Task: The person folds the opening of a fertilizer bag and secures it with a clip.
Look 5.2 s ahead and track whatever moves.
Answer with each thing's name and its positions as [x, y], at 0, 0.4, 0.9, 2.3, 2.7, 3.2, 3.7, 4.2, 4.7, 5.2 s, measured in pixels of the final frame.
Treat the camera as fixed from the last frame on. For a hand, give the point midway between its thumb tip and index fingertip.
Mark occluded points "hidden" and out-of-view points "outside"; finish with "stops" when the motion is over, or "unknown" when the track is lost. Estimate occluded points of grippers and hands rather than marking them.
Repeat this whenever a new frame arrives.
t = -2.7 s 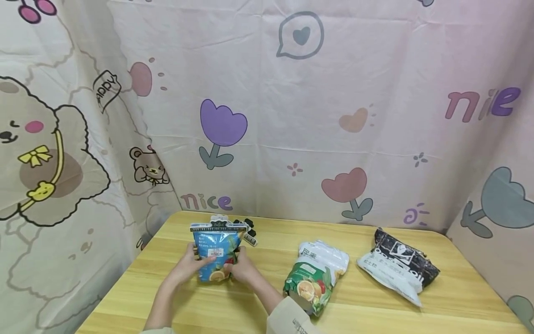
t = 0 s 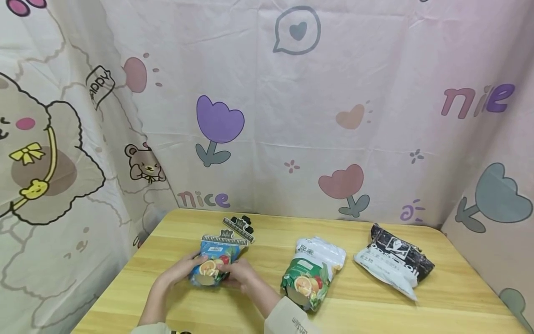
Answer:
green and white fertilizer bag: [312, 273] [312, 273] [312, 273] [313, 271] [313, 271] [308, 268] [307, 264] [307, 263] [308, 273] [308, 272]
left hand: [196, 256] [196, 255] [207, 248] unknown
right hand: [212, 270] [214, 270] [233, 254] [336, 263] [332, 259] [327, 247] [328, 234] [329, 234] [334, 252] [322, 252]

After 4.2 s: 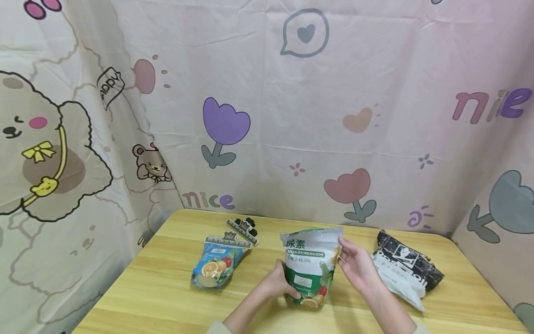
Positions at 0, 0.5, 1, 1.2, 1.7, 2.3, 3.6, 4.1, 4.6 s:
green and white fertilizer bag: [310, 268] [311, 278] [311, 278] [311, 276] [311, 276] [310, 278] [308, 283] stops
left hand: [290, 286] [290, 280] [291, 252] [289, 252] [289, 251] [298, 251] [304, 271] [302, 267] [297, 264]
right hand: [334, 239] [338, 258] [326, 257] [326, 256] [332, 245] [316, 258] [309, 271] [310, 269] [317, 268]

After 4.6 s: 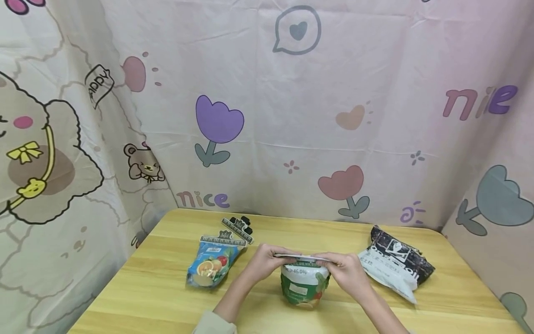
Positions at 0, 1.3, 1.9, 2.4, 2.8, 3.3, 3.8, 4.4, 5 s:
left hand: [292, 261] [292, 259] [299, 257] [297, 258] [291, 258] [281, 257] [297, 263] stops

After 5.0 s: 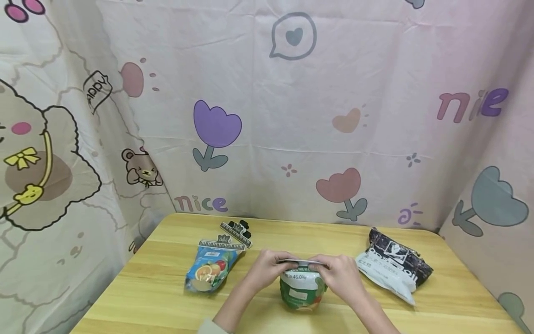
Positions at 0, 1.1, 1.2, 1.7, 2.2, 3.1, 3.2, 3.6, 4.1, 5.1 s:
green and white fertilizer bag: [302, 285] [303, 283] [303, 283] [304, 283] [303, 284] [309, 265] [312, 258] [319, 257] stops
black clip: [241, 227] [241, 227] [241, 227] [241, 227] [241, 227] [241, 227] [241, 227] [241, 227] [241, 227] [254, 228]
left hand: [294, 268] [289, 264] [288, 263] [285, 262] [279, 252] [292, 247] [296, 242] [304, 240] [278, 217] [261, 240]
right hand: [303, 268] [310, 265] [312, 265] [317, 264] [315, 265] [319, 247] [322, 242] [329, 240] stops

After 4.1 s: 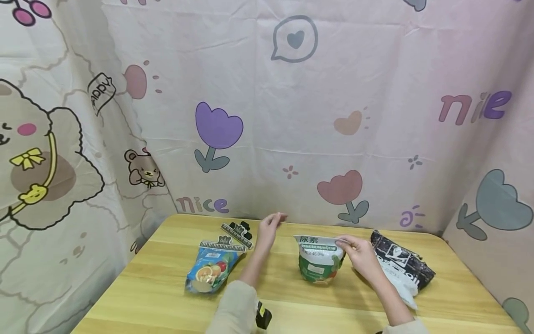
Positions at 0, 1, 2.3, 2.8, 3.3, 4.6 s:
green and white fertilizer bag: [320, 260] [320, 260] [320, 260] [320, 261] [319, 259] [295, 286]
black clip: [242, 228] [254, 230] [275, 249] [276, 249] [277, 232] [284, 225]
left hand: [278, 218] [262, 242] [267, 248] [271, 251] [272, 232] [277, 221]
right hand: [331, 244] [332, 245] [333, 246] [334, 245] [335, 247] [312, 271]

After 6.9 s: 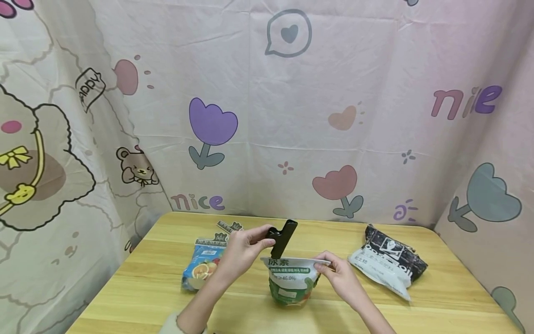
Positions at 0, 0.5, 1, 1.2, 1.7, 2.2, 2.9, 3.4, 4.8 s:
black clip: [282, 238] [283, 238] [284, 240] [286, 242] [291, 249] [295, 251] [300, 254] [303, 258] [295, 258]
left hand: [270, 237] [271, 237] [272, 239] [275, 241] [284, 248] [285, 257] [290, 258] [291, 258] [274, 258]

